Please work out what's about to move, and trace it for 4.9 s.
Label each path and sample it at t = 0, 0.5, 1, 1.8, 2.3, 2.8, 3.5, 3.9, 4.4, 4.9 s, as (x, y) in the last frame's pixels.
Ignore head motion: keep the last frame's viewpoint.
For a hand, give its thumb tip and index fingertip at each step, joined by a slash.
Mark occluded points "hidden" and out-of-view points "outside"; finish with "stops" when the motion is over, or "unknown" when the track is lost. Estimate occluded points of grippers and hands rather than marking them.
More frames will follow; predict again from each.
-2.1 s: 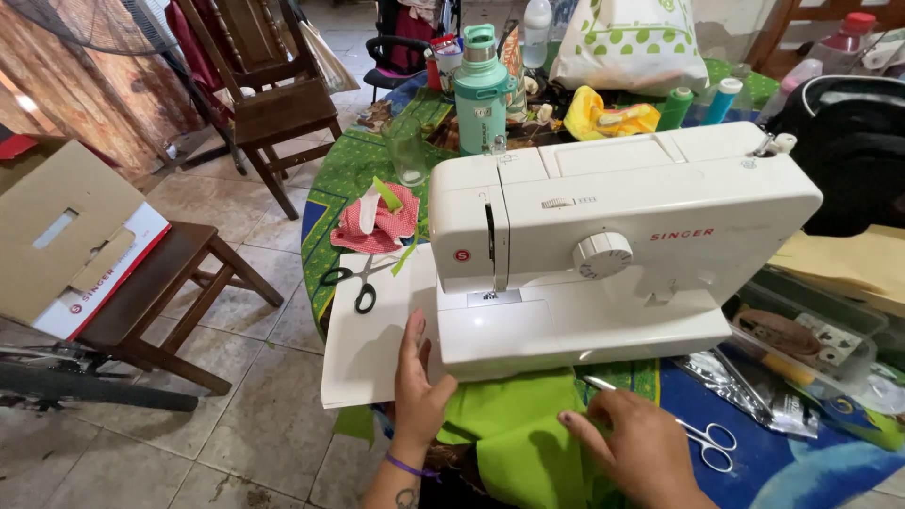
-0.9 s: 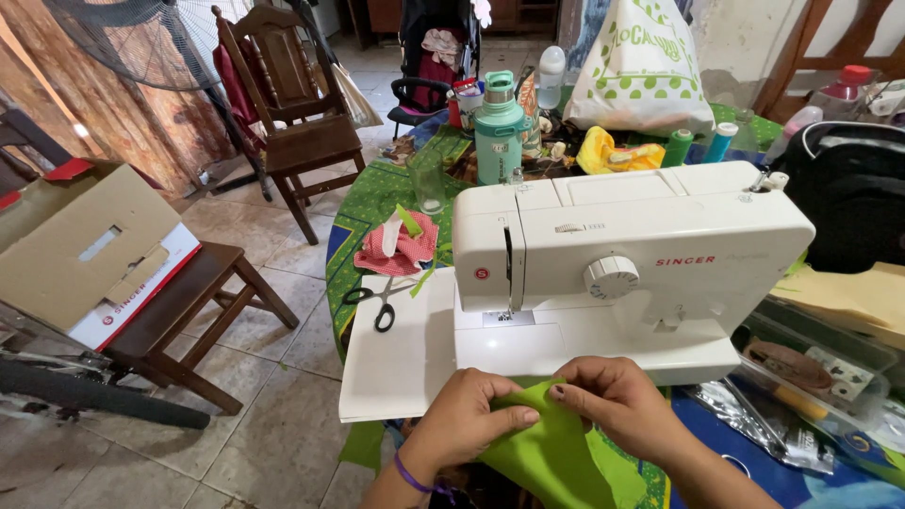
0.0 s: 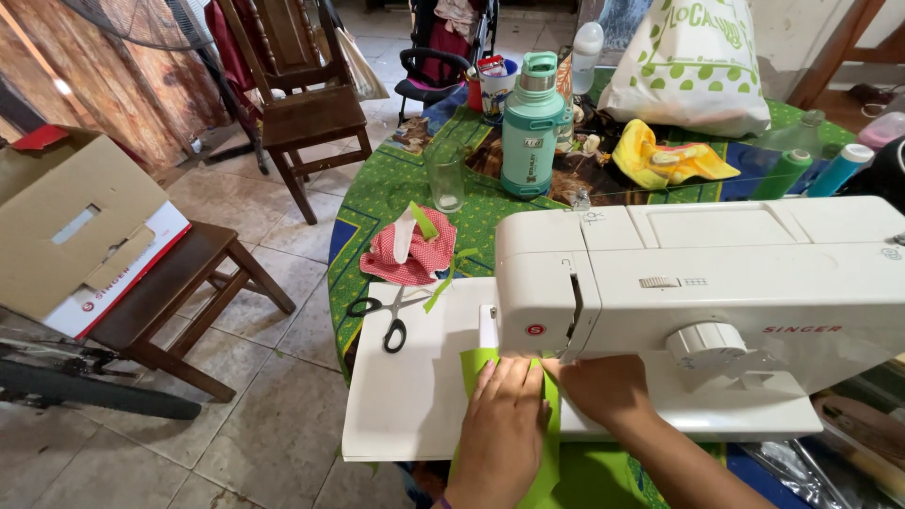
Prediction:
lime green fabric piece: (546, 424) (546, 426) (543, 424) (537, 429) (540, 440) (537, 438) (539, 437) (538, 383) stops
left hand: (539, 406)/(540, 367) (538, 403)/(533, 370) (537, 401)/(530, 369) (531, 400)/(527, 371) (533, 401)/(531, 376) (535, 403)/(532, 390) (534, 403)/(536, 380) stops
right hand: (547, 359)/(577, 386) (597, 347)/(590, 333) (600, 348)/(590, 338) (595, 349)/(580, 345) (593, 359)/(596, 370) (535, 465)/(562, 491) (553, 453)/(566, 467) stops

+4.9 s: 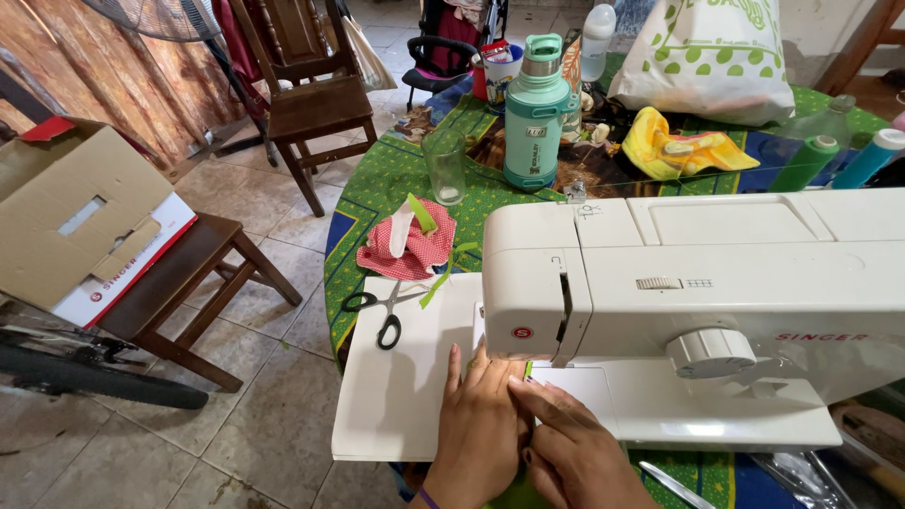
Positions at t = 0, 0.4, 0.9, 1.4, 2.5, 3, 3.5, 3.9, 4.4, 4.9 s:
left hand: (511, 402)/(527, 366) (510, 402)/(526, 366) (507, 400)/(524, 367) (513, 394)/(524, 368) (515, 390)/(523, 363) (509, 403)/(523, 372) (530, 418)/(529, 364) (534, 407)/(528, 361) stops
right hand: (531, 445)/(544, 459) (528, 445)/(539, 454) (528, 442)/(519, 427) (529, 440)/(519, 421) (527, 434)/(529, 433) (525, 435)/(537, 440) (531, 431)/(551, 446) (531, 425)/(552, 441) stops

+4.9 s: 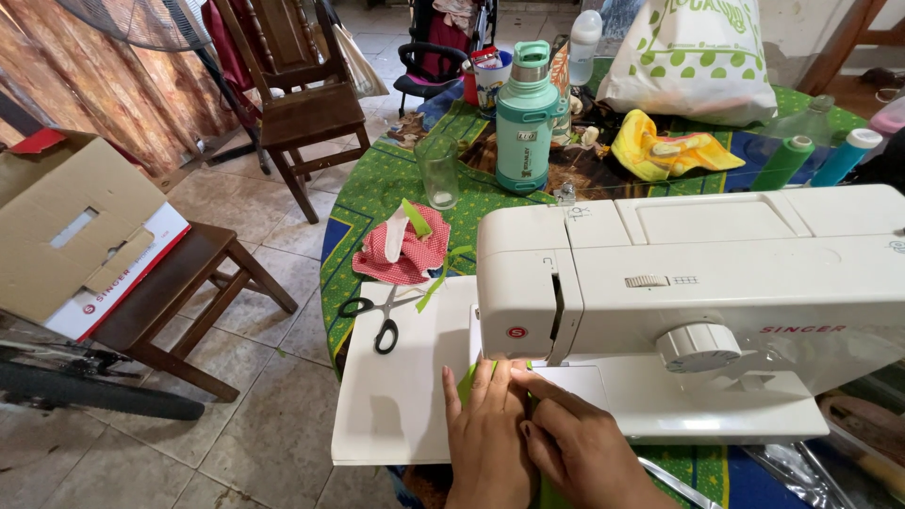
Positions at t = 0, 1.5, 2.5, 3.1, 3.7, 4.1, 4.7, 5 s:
lime green fabric piece: (523, 366) (528, 390) (537, 413) stops
left hand: (529, 408)/(526, 364) (527, 396)/(520, 365) (527, 393)/(519, 372) (524, 390)/(519, 367) (523, 390)/(516, 375) (523, 389)/(516, 374) (525, 388)/(515, 372) (525, 386)/(511, 381)
right hand: (529, 425)/(543, 442) (537, 430)/(550, 440) (548, 441)/(559, 445) stops

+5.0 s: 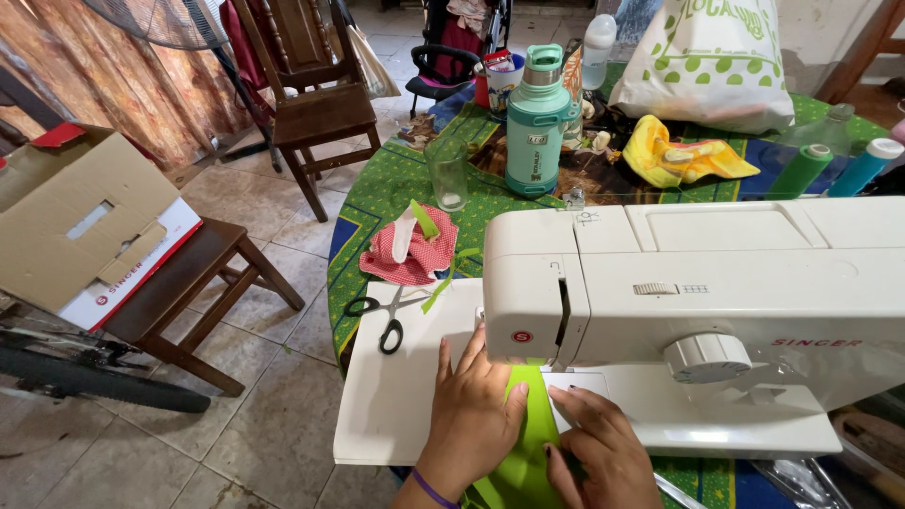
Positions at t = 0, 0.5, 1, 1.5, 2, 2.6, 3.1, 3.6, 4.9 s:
left hand: (524, 387)/(510, 382) (524, 385)/(510, 380) (524, 383)/(515, 375) (521, 381)/(514, 375) (521, 380)/(511, 380) (519, 372)/(503, 384) (530, 374)/(521, 388) (532, 373)/(525, 379) (528, 363)/(511, 311)
right hand: (550, 444)/(561, 449) (549, 444)/(562, 450) (551, 443)/(562, 450) (550, 444)/(561, 449) (551, 446)/(559, 448) (546, 446)/(555, 450) (547, 440)/(553, 448) (556, 408)/(564, 417) (563, 403)/(575, 417)

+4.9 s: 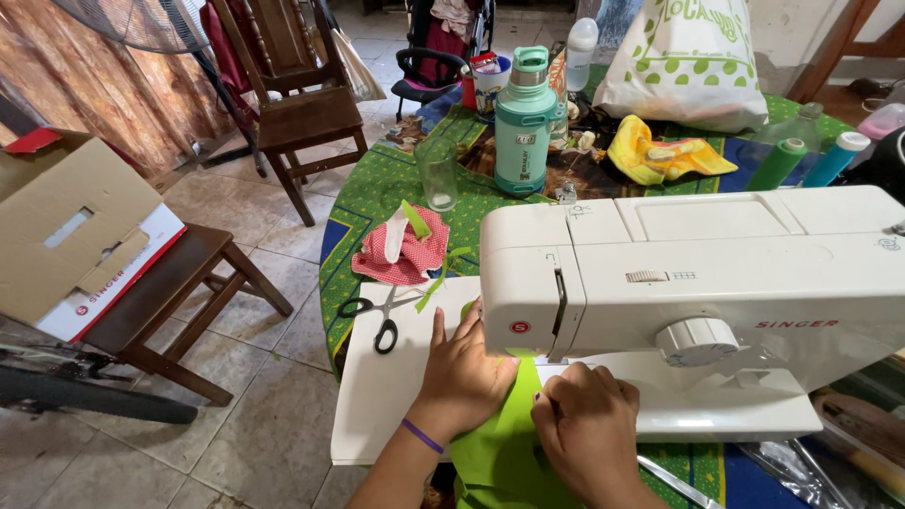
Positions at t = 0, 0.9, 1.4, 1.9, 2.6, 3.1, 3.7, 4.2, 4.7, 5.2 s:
left hand: (511, 362)/(494, 310) (500, 363)/(488, 319) (510, 369)/(523, 380) (505, 367)/(507, 350) (501, 366)/(495, 343) (501, 365)/(502, 327) (510, 372)/(505, 375) (510, 369)/(509, 336) (509, 370)/(512, 332) (507, 376)/(541, 369)
right hand: (545, 399)/(558, 413) (542, 395)/(554, 410) (541, 393)/(555, 414) (535, 394)/(549, 405) (533, 390)/(544, 393) (532, 386)/(540, 391) (530, 380)/(539, 394) (531, 378)/(533, 382) (532, 374)/(555, 407) (541, 374)/(556, 400)

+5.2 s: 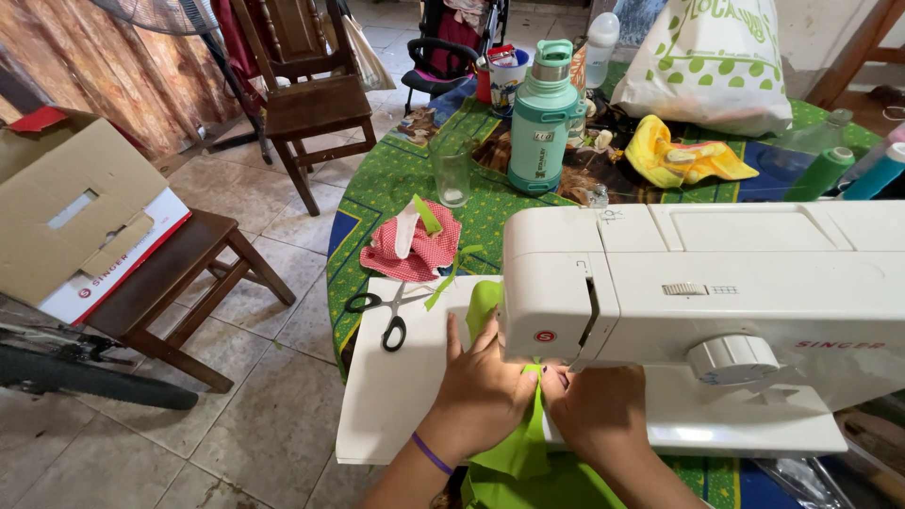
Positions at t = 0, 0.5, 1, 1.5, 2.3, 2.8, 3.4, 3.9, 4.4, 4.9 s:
lime green fabric piece: (532, 416) (528, 417) (524, 413) (520, 411) (520, 405) (520, 404) (519, 401) stops
left hand: (527, 373)/(560, 367) (530, 373)/(534, 357) (531, 371)/(525, 330) (530, 368)/(509, 334) (523, 363)/(507, 351) (520, 363)/(505, 347) (519, 361)/(508, 336) (518, 356)/(512, 328) (521, 352)/(519, 316) (516, 353)/(522, 309)
right hand: (558, 372)/(572, 399) (551, 374)/(570, 407) (560, 372)/(577, 409) (561, 372)/(581, 409) (549, 395)/(566, 417) (510, 451)/(519, 491) (520, 446)/(554, 481) (522, 452)/(560, 478) (588, 382)/(584, 390) (630, 357)/(611, 369)

